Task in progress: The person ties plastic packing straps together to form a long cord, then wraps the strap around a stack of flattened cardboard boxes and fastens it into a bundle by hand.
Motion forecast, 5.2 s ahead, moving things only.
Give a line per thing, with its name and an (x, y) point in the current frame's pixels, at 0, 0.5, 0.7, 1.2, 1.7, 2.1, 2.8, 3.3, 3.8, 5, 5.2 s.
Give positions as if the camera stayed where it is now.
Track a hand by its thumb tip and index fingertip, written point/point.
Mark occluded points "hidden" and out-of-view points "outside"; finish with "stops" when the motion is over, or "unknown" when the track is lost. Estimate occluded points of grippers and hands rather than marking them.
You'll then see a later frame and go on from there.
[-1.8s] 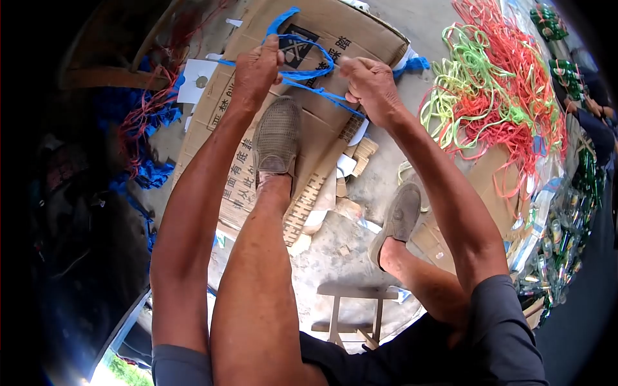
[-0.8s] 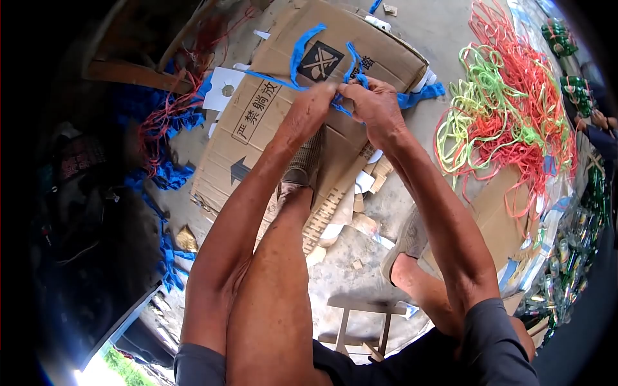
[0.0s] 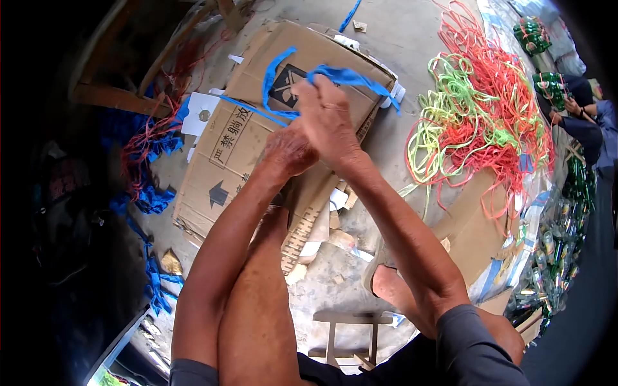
blue plastic packing strap: (304, 106) (296, 125) (292, 123) (303, 125) (308, 127) (311, 127) (303, 126) stops
left hand: (319, 136)/(314, 132) (307, 130)/(304, 128) (310, 135)/(307, 130) (310, 129)/(310, 135) (308, 133)/(305, 131) (306, 128)/(312, 121) (300, 120)/(310, 113) (302, 124)/(305, 117) (293, 122)/(292, 119) (224, 247)/(223, 247) (256, 308)/(253, 306)
right hand: (299, 90)/(299, 93) (214, 179)/(221, 159) (298, 119)/(290, 111) (328, 159)/(334, 163) (329, 239)/(337, 232) (322, 123)/(310, 118) (305, 120)/(299, 118) (311, 119)/(318, 125) (326, 123)/(337, 122) (464, 234)/(463, 232) (451, 284)/(450, 280)

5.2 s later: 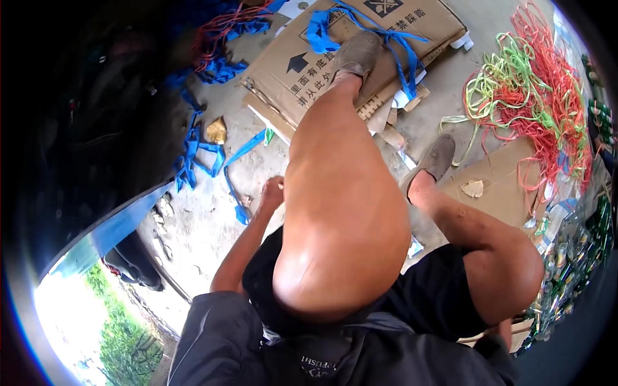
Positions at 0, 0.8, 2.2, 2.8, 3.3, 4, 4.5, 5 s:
plain flat cardboard sheet: (492, 183) (492, 183) (492, 183) (492, 183) (513, 213) (520, 292) (472, 303) (478, 300)
left hand: (290, 185)/(287, 183) (290, 223)/(290, 222) (372, 188)/(370, 186) (356, 199)/(354, 198) (345, 200)/(343, 200) (341, 205)/(339, 204) (335, 207)/(333, 207) (316, 212)/(315, 211)
right hand: (476, 226)/(476, 223) (441, 273)/(440, 271) (422, 279)/(420, 283) (464, 241)/(457, 239) (478, 240)/(473, 243) (513, 331)/(510, 333) (448, 341)/(446, 340) (447, 306)/(447, 305)

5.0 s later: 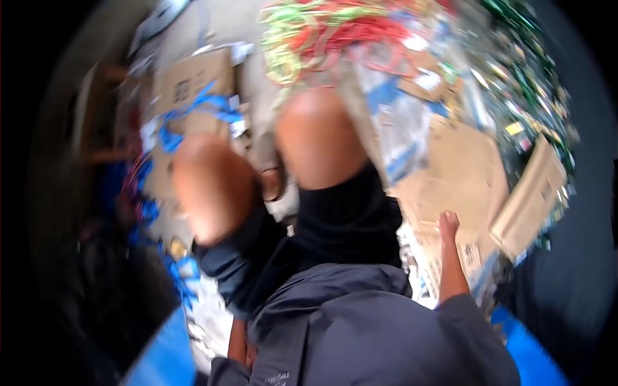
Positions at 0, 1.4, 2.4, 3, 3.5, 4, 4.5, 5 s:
blue plastic packing strap: (206, 17) (206, 17) (206, 17) (206, 17) (206, 17) (143, 201) (136, 191) (136, 191)
left hand: (250, 241)/(251, 242) (203, 231)/(197, 228) (202, 217)/(201, 216) (203, 217)/(201, 212) (201, 218)/(200, 212) (201, 223)/(199, 223) (201, 218)/(201, 219) (202, 217)/(200, 215)
right hand: (441, 212)/(443, 212) (147, 184)/(150, 183) (173, 171)/(171, 171) (174, 168)/(172, 166) (163, 171)/(162, 170) (166, 171)/(165, 171) (157, 171)/(158, 170) (160, 173)/(161, 169)

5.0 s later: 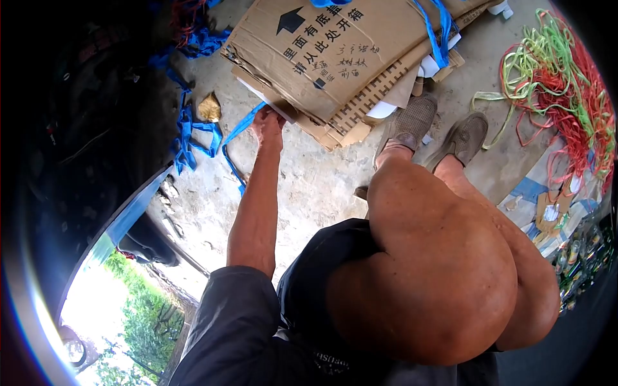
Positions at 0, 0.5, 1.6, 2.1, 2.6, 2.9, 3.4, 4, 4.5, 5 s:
blue plastic packing strap: (241, 126) (241, 126) (252, 119) (257, 142) (301, 132) (380, 156) (506, 69) outside outside hidden
left hand: (277, 109)/(275, 102) (276, 108)/(270, 101) (276, 109)/(272, 107) (275, 114)/(275, 116) (274, 110)/(270, 115) (281, 104)/(276, 124) (284, 89)/(281, 107) (292, 82)/(285, 101) stops
right hand: (392, 185)/(400, 169) (380, 175)/(392, 157) (407, 173)/(412, 169) (428, 226)/(437, 203) (440, 218)/(449, 205) (466, 234)/(468, 224) (544, 110)/(541, 110) outside unknown

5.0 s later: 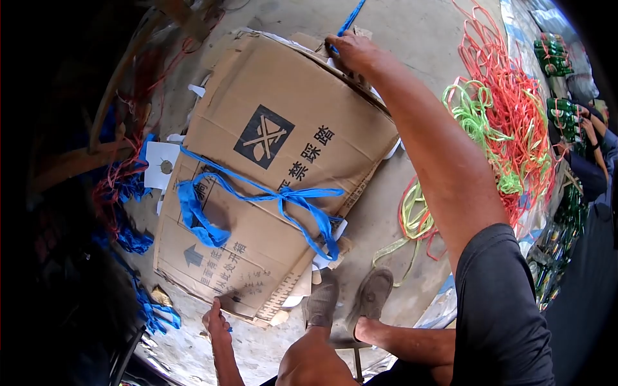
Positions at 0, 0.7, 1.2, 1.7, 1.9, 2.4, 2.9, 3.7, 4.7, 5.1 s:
stack of flattened cardboard boxes: (261, 185) (261, 185) (264, 183) (296, 196) (324, 196) (376, 224) (376, 224) (371, 225) stops
blue plastic packing strap: (338, 39) (345, 43) (376, 56) (517, 156) (547, 248) (504, 328) (482, 327) (314, 370) (411, 319) (410, 304)
left hand: (215, 298)/(215, 315) (215, 298)/(217, 314) (213, 298)/(214, 311) (198, 308)/(203, 316) (194, 308)/(198, 318) (218, 265)/(217, 283) (256, 242)/(257, 259) (334, 314)/(336, 299) (438, 319)/(438, 307) (435, 304)/(429, 301)
right hand: (344, 50)/(331, 41) (351, 40)/(350, 36) (354, 37)/(362, 37) (522, 136)/(515, 133) (553, 208)/(545, 209) (510, 286)/(507, 292) (483, 298)/(479, 297) (488, 331)/(488, 328) (448, 324)/(437, 322) (453, 308)/(444, 311)

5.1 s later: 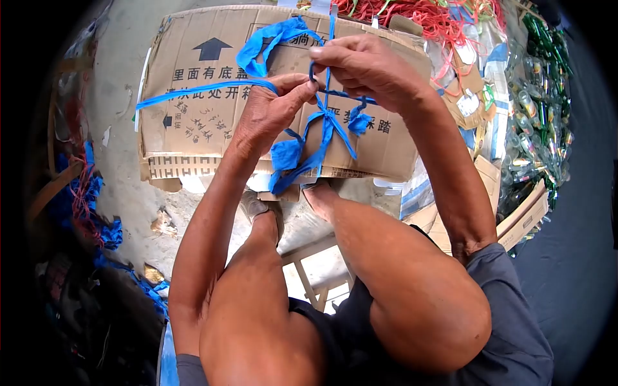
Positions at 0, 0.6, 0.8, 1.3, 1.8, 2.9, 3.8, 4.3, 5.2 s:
blue plastic packing strap: (256, 85) (265, 95) (264, 100) (265, 107) (260, 113) stops
left hand: (316, 81)/(318, 89) (301, 87)/(305, 89) (301, 93)/(305, 95) (306, 100)/(313, 99) (309, 116)/(316, 113) (310, 107)/(315, 104) (304, 107)/(310, 106) stops
right hand: (318, 54)/(325, 75) (409, 114)/(412, 118) (388, 85)/(390, 85) (300, 50)/(304, 45) (292, 105)/(289, 100) (298, 46)/(290, 50) (330, 67)/(316, 61) (327, 68)/(317, 62) (338, 79)/(330, 73)

